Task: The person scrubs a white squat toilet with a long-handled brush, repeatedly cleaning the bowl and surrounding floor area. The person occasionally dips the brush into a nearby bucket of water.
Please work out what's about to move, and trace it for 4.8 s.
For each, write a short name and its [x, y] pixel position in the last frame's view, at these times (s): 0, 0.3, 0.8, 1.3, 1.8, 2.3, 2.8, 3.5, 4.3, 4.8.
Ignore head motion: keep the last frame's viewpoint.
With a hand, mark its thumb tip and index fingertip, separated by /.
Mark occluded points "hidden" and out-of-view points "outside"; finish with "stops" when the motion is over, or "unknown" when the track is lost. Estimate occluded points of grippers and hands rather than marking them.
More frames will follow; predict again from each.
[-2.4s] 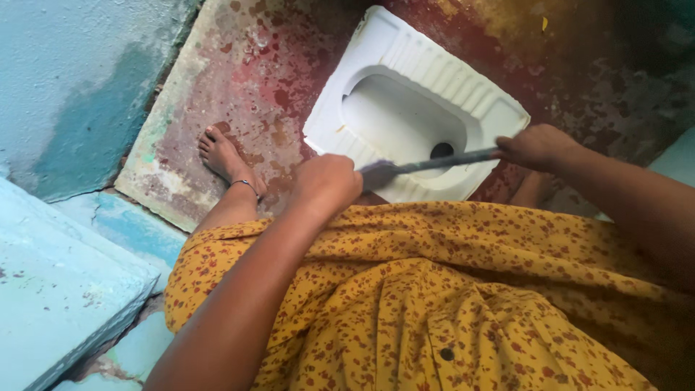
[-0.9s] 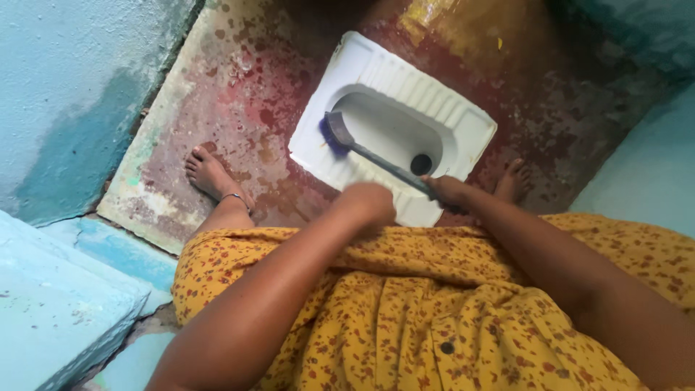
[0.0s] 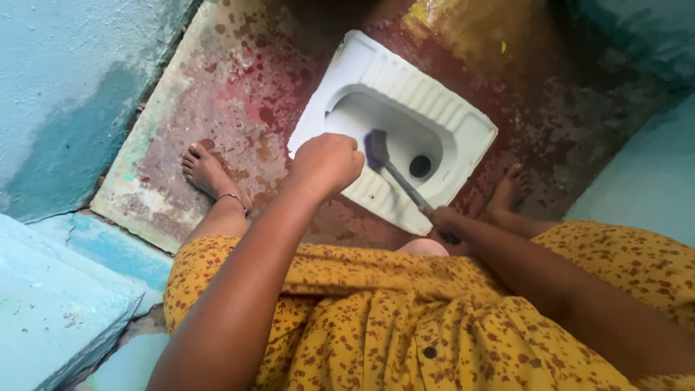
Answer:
grey toilet brush with purple bristles: [403, 184] [355, 180] [373, 156] [354, 119] [415, 135] [384, 95] [421, 115] [439, 141] [359, 142] [405, 159]
left hand: [353, 157]/[351, 162] [352, 159]/[349, 164] [352, 167]/[345, 171] [345, 159]/[340, 167] [346, 176]/[342, 181] [347, 193]/[346, 195] [352, 198]/[346, 198] [354, 200]/[351, 203] [356, 199]/[354, 201] [362, 201]/[358, 203]
right hand: [417, 206]/[436, 229] [361, 179]/[362, 201] [367, 169]/[369, 177] [355, 125]/[356, 125] [430, 131]/[423, 129] [406, 95]/[403, 97] [415, 90]/[414, 93] [466, 117]/[466, 119] [396, 176]/[376, 149] [440, 187]/[429, 169]

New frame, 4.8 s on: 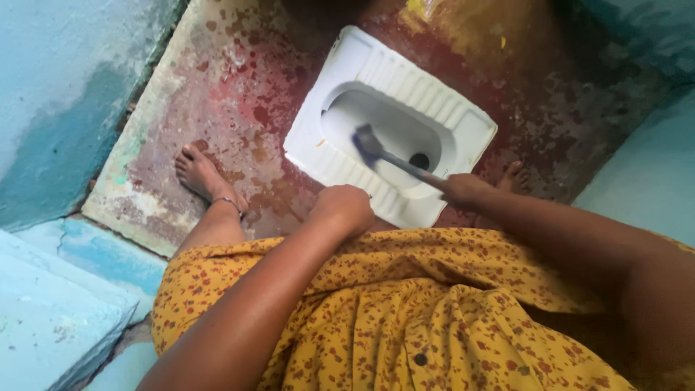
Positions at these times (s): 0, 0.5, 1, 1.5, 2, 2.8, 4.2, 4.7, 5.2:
grey toilet brush with purple bristles: [404, 166] [423, 193] [450, 147] [423, 178] [416, 174] [424, 170] [421, 169] [415, 153] [423, 157]
left hand: [361, 215]/[356, 216] [362, 217]/[356, 218] [361, 220]/[355, 220] [362, 219]/[358, 221] [365, 227]/[362, 227] [366, 227]/[362, 229] [368, 242]/[369, 237] [369, 237]/[366, 237] [372, 235]/[370, 235]
right hand: [440, 196]/[428, 176] [438, 213]/[435, 206] [455, 137]/[451, 135] [445, 190]/[447, 187] [431, 179]/[437, 182] [429, 175]/[435, 175] [424, 179]/[430, 179] [442, 169]/[435, 156] [437, 153]/[437, 151]

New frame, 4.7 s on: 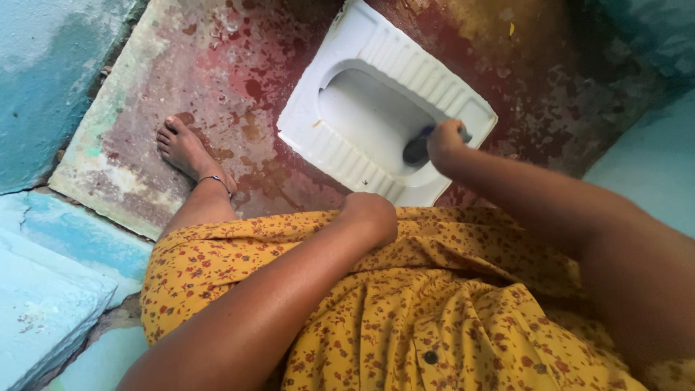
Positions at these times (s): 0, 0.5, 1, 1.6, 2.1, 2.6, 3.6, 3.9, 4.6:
grey toilet brush with purple bristles: [426, 141] [433, 146] [431, 161] [373, 147] [393, 125] [408, 155] [399, 138] [436, 147] [515, 185]
left hand: [379, 228]/[375, 228] [383, 227]/[379, 227] [381, 230]/[378, 229] [405, 230]/[381, 223] [372, 140]/[367, 147] [376, 131]/[368, 138] [375, 136]/[371, 142] [378, 138]/[374, 146] [403, 220]/[399, 216]
right hand: [453, 160]/[446, 146] [449, 143]/[448, 140] [440, 156]/[445, 157] [397, 191]/[395, 164] [429, 170]/[423, 145] [425, 190]/[425, 172] [428, 175]/[424, 165] [460, 182]/[461, 181] [507, 227]/[518, 223]

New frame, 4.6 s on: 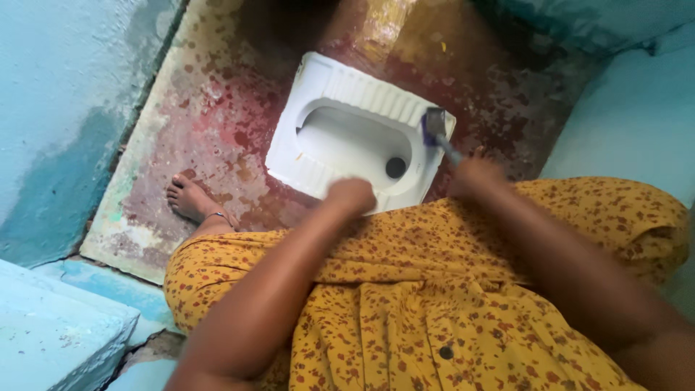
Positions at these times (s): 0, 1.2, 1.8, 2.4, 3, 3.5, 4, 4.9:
grey toilet brush with purple bristles: [448, 149] [412, 198] [376, 189] [327, 199] [335, 162] [334, 136] [349, 136] [318, 131]
left hand: [364, 199]/[362, 198] [389, 236]/[373, 227] [356, 166]/[351, 173] [274, 65]/[286, 83] [267, 73]/[281, 88] [303, 99]/[309, 117] [337, 134]/[337, 145] [326, 172]/[312, 168]
right hand: [454, 184]/[463, 179] [427, 222]/[430, 214] [408, 217]/[400, 200] [371, 205]/[366, 196] [375, 184]/[359, 164] [370, 161]/[360, 141] [379, 174]/[376, 158] [394, 219]/[382, 191]

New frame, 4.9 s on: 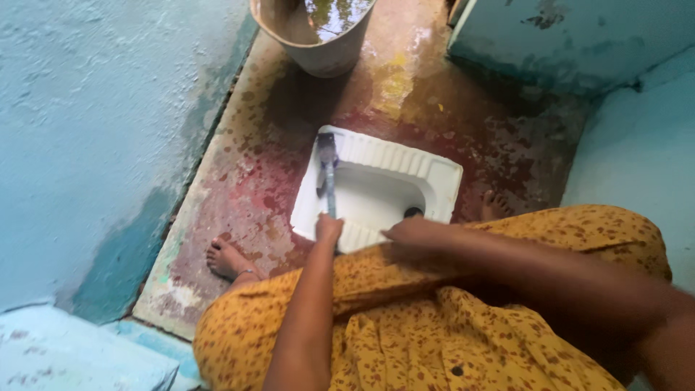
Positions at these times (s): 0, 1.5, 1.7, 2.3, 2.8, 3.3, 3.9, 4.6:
grey toilet brush with purple bristles: [330, 185] [385, 206] [352, 191] [381, 190] [387, 209] [390, 237] [392, 241] [347, 261]
left hand: [339, 220]/[327, 218] [366, 238]/[357, 233] [355, 231]/[343, 232] [380, 231]/[366, 237] [378, 241]/[364, 248] [369, 259]/[355, 261] [378, 270]/[366, 272] [309, 269]/[306, 267]
right hand: [393, 255]/[383, 231] [410, 166]/[407, 147] [414, 152]/[411, 131] [415, 154]/[411, 130] [414, 155]/[408, 132] [409, 157]/[402, 134] [408, 162]/[401, 138] [407, 164]/[400, 141]

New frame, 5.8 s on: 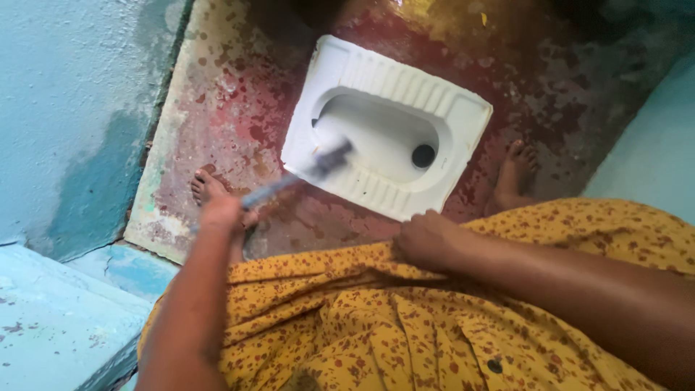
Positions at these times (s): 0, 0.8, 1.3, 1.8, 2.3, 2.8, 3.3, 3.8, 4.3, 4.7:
grey toilet brush with purple bristles: [277, 187] [299, 189] [312, 162] [357, 175] [373, 160] [411, 163] [411, 173] [404, 164] [409, 161] [422, 157]
left hand: [241, 207]/[235, 205] [253, 190]/[200, 179] [300, 201]/[286, 200] [362, 195]/[361, 205] [382, 187]/[388, 183] [387, 265]/[369, 256] [370, 274]/[368, 269] [340, 186]/[335, 185] [325, 149]/[314, 146] [320, 152]/[312, 152]
right hand: [395, 257]/[414, 253] [393, 240]/[403, 231] [389, 240]/[391, 222] [389, 218]/[390, 195] [381, 191]/[396, 200] [441, 187]/[449, 180] [449, 186]/[445, 177] [448, 181]/[422, 166] [437, 182]/[428, 173] [465, 184]/[444, 167]

